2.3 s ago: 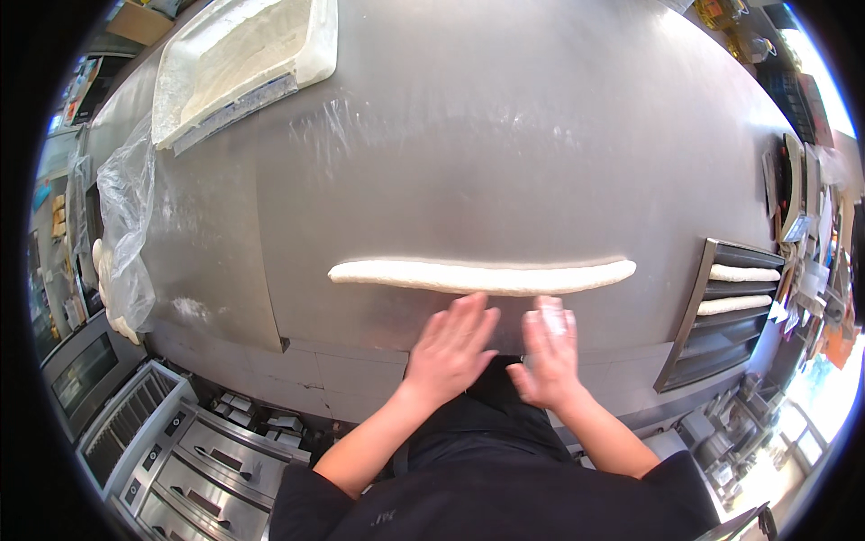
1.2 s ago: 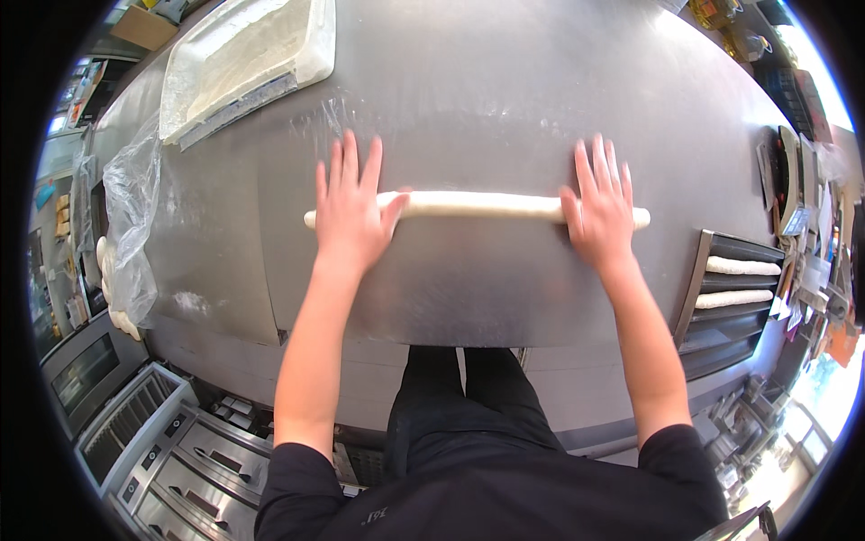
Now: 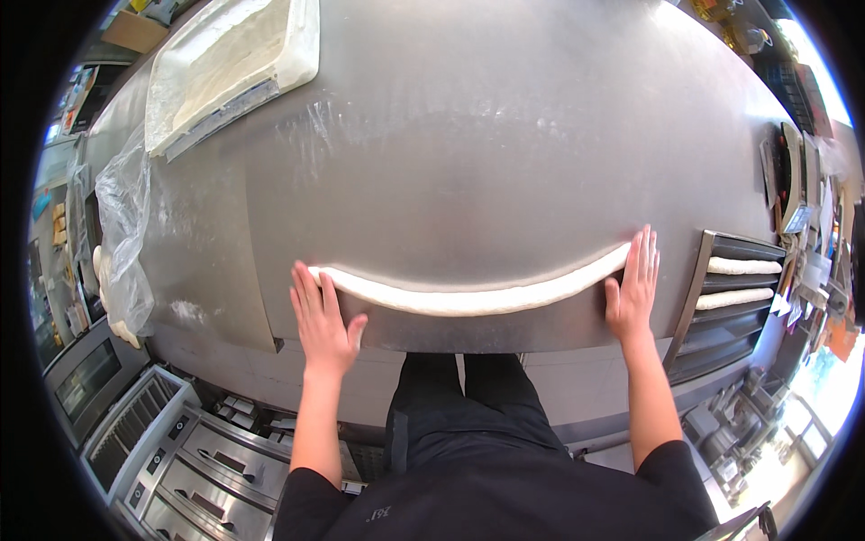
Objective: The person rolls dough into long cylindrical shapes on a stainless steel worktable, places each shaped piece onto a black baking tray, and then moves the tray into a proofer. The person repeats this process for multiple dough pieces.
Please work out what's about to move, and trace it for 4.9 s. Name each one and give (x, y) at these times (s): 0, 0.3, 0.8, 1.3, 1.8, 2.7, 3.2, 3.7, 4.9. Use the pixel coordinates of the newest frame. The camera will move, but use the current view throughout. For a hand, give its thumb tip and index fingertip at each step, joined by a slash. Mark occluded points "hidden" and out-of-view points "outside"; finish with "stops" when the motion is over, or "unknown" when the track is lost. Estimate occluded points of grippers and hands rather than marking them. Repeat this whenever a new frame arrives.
long white dough log: (476, 303) (479, 163) (468, 216) (471, 220) (462, 268) (459, 266) (459, 266) (490, 220) (481, 252)
left hand: (368, 314)/(322, 267) (306, 152)/(270, 123) (359, 279)/(315, 230) (491, 241)/(487, 183) (394, 268)/(368, 218) (309, 307)/(304, 283) (417, 196)/(487, 176) (535, 221)/(527, 163) (463, 280)/(433, 223)
right hand: (608, 278)/(637, 235) (632, 126)/(652, 102) (605, 273)/(633, 232) (487, 247)/(499, 188) (392, 177)/(362, 117) (213, 75)/(245, 58) (453, 267)/(455, 203) (529, 232)/(561, 178) (580, 250)/(600, 204)

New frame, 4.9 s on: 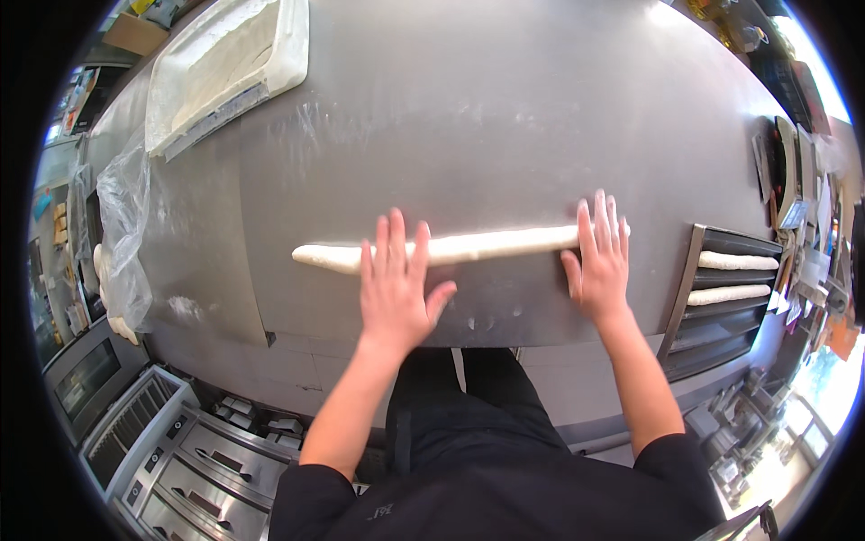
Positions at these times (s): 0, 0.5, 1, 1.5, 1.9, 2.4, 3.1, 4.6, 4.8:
long white dough log: (466, 248) (448, 227) (453, 239) (463, 267) (459, 197) (448, 161) (455, 190) (470, 255) (463, 168)
left hand: (447, 275)/(417, 218) (449, 211)/(441, 159) (433, 254)/(402, 198) (415, 321)/(389, 271) (352, 163)/(319, 121) (398, 220)/(380, 158) (369, 265)/(354, 216) (365, 268)/(330, 223) (294, 153)/(261, 124)
right hand: (564, 245)/(584, 198) (428, 232)/(455, 168) (497, 241)/(523, 188) (542, 284)/(561, 238) (570, 162)/(596, 123) (516, 201)/(530, 144) (566, 226)/(571, 180) (590, 238)/(618, 195) (608, 127)/(628, 98)

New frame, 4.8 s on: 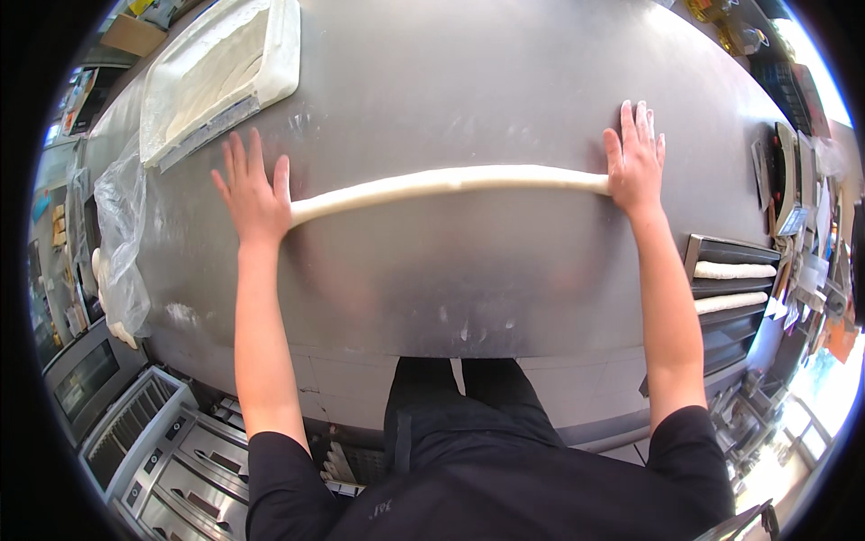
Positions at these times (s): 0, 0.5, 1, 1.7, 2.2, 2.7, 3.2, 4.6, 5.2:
long white dough log: (457, 179) (454, 278) (446, 286) (437, 243) (445, 281) (445, 311) (448, 230) (456, 314) (453, 325)
left hand: (287, 163)/(255, 134) (330, 321)/(291, 284) (460, 296)/(446, 248) (377, 218)/(340, 169) (349, 293)/(313, 249) (344, 352)/(306, 317) (271, 224)/(239, 192) (461, 345)/(448, 302) (419, 363)/(391, 325)
right hand: (605, 137)/(626, 106) (602, 273)/(627, 232) (450, 302)/(467, 247) (526, 204)/(550, 154) (558, 247)/(589, 201) (587, 315)/(616, 274) (626, 166)/(644, 140) (500, 336)/(514, 288) (538, 343)/(560, 301)

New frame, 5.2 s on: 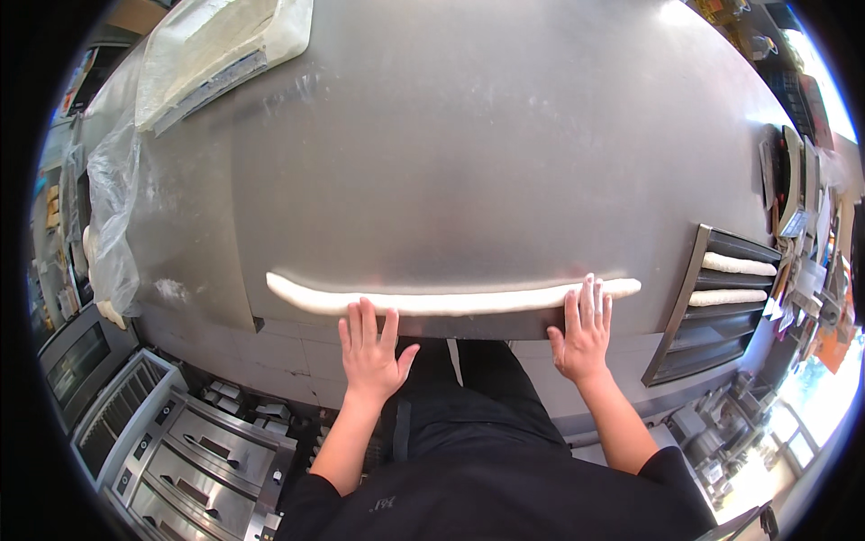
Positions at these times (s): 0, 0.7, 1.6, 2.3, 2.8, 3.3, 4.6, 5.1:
long white dough log: (458, 304) (456, 300) (450, 336) (440, 255) (460, 253) (441, 264) (439, 223) (449, 324)
left hand: (420, 345)/(393, 303) (361, 328)/(323, 284) (335, 341)/(295, 302) (270, 283)/(239, 251) (307, 297)/(273, 264) (453, 281)/(432, 220) (282, 235)/(252, 198) (316, 328)/(279, 289)
right hand: (545, 327)/(570, 284) (584, 293)/(607, 249) (604, 308)/(632, 268) (644, 237)/(656, 204) (638, 257)/(657, 229) (448, 276)/(456, 217) (610, 184)/(630, 145) (617, 285)/(641, 245)

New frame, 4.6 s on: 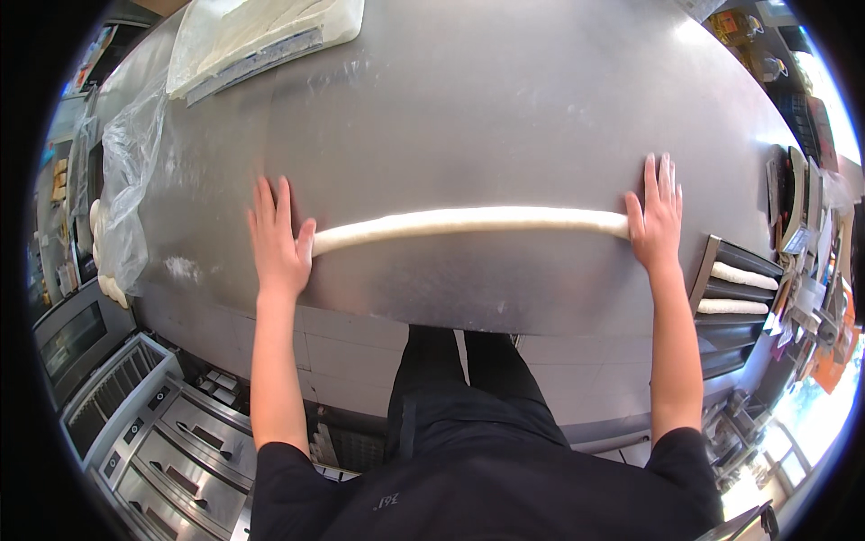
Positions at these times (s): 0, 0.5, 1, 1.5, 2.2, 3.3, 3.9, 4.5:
long white dough log: (474, 218) (477, 317) (477, 257) (471, 257) (487, 257) (505, 256) (500, 278) (509, 241)
left hand: (311, 219)/(282, 180) (338, 317)/(302, 274) (291, 270)/(264, 236) (313, 288)/(293, 262) (381, 303)/(378, 267) (509, 337)/(529, 296) (549, 333)/(560, 284) (542, 264)/(532, 203)
right hand: (632, 193)/(650, 157) (633, 288)/(656, 252) (663, 240)/(671, 213) (665, 248)/(672, 222) (581, 300)/(601, 262) (594, 313)/(610, 263) (562, 317)/(586, 275) (601, 245)/(618, 203)

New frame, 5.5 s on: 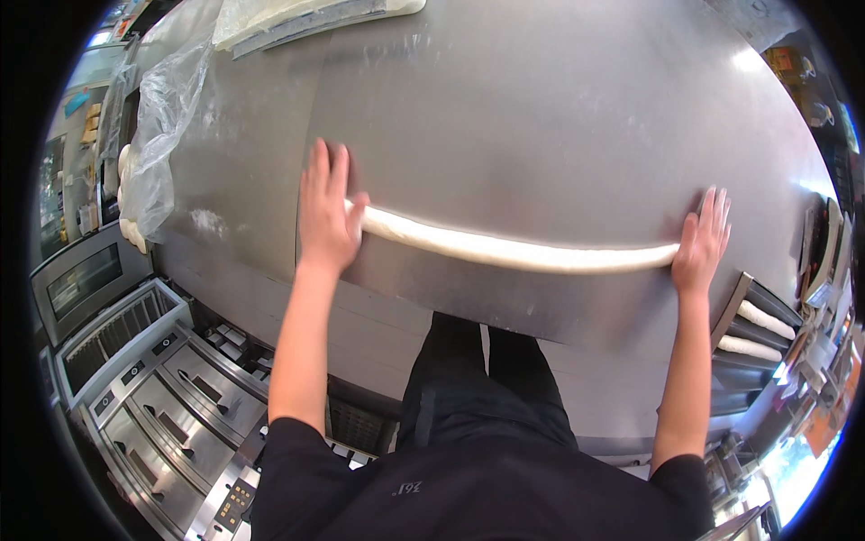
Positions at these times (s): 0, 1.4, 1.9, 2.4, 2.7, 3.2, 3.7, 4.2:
long white dough log: (511, 253) (500, 235) (501, 256) (512, 181) (501, 282) (525, 190) (513, 289) (519, 233)
left hand: (366, 199)/(340, 154) (375, 248)/(357, 204) (491, 289)/(496, 240) (466, 138)/(432, 82) (436, 312)/(419, 264) (375, 149)/(351, 102) (363, 233)/(338, 180) (345, 229)/(318, 181)
right hand: (689, 218)/(711, 190) (632, 288)/(658, 253) (482, 293)/(498, 236) (573, 158)/(605, 113) (561, 319)/(592, 276) (666, 195)/(693, 165) (677, 260)/(701, 228) (682, 266)/(703, 237)

